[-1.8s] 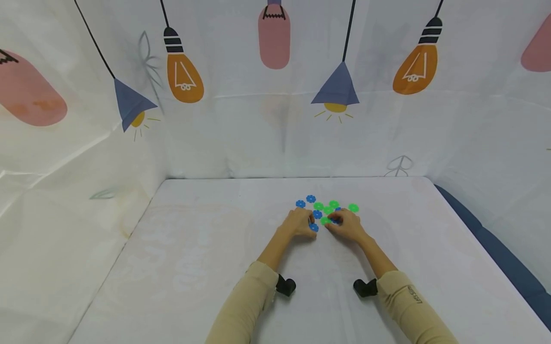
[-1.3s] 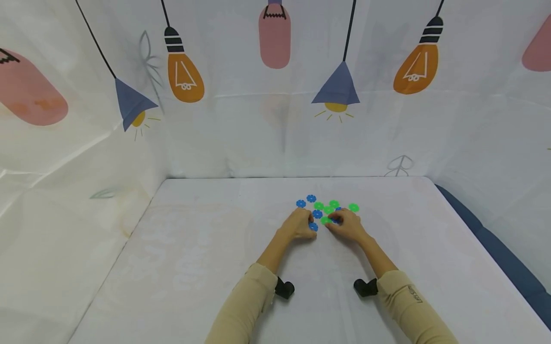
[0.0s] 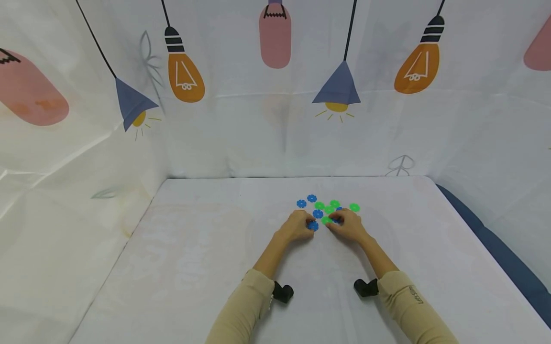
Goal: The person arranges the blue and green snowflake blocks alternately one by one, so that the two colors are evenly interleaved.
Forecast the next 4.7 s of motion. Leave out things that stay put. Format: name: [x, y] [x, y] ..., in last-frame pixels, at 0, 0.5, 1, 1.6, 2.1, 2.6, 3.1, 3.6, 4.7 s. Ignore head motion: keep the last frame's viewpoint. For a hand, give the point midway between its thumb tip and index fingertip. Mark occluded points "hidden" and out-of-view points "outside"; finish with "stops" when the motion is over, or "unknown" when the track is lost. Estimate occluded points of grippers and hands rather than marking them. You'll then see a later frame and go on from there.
blue snowflake block: [313, 226] [313, 226] [297, 224] [243, 229] [197, 237] [187, 244] stops
green snowflake block: [326, 220] [326, 220] [326, 220] [326, 220] [326, 220] [326, 220] [326, 220] [317, 219] [270, 214]
left hand: [316, 228] [315, 229] [298, 227] [243, 232] [195, 240] [184, 248] stops

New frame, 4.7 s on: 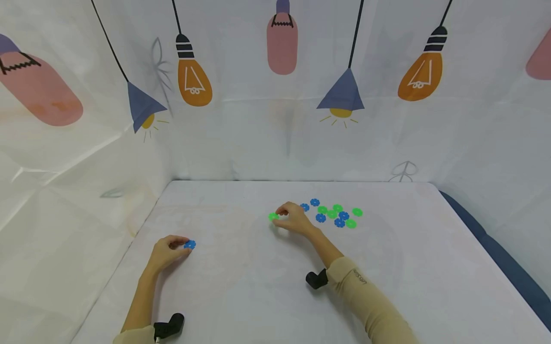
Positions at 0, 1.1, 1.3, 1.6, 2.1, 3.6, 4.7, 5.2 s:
green snowflake block: [274, 217] [234, 227] [227, 231] [216, 237] [209, 244] [201, 248] stops
right hand: [275, 220] [235, 231] [227, 235] [215, 241] [207, 247] [198, 253] stops

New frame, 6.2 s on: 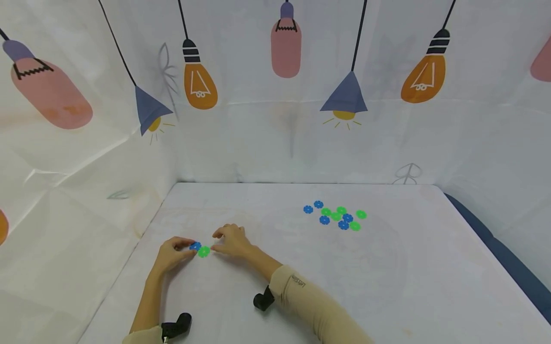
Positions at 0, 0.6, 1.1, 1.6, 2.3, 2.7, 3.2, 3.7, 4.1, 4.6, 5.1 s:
right hand: [211, 246] [287, 212] [311, 213] stops

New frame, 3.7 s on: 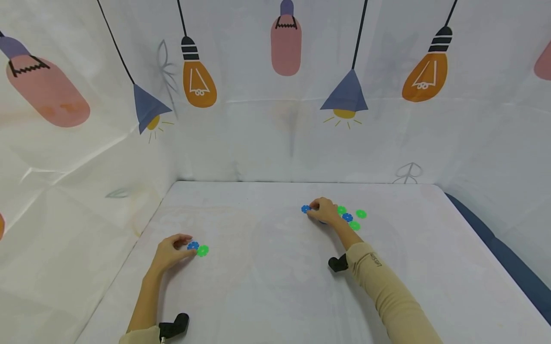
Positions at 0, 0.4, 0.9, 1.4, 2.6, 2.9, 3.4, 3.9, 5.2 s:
blue snowflake block: [306, 208] [306, 209] [305, 208] [306, 208] [262, 223] [246, 233] [225, 248] [216, 254] [211, 255]
left hand: [191, 248] [199, 250] [199, 251] stops
right hand: [311, 212] [311, 212] [309, 212] [311, 211] [265, 227] [248, 237] [226, 252] [217, 258] [215, 256]

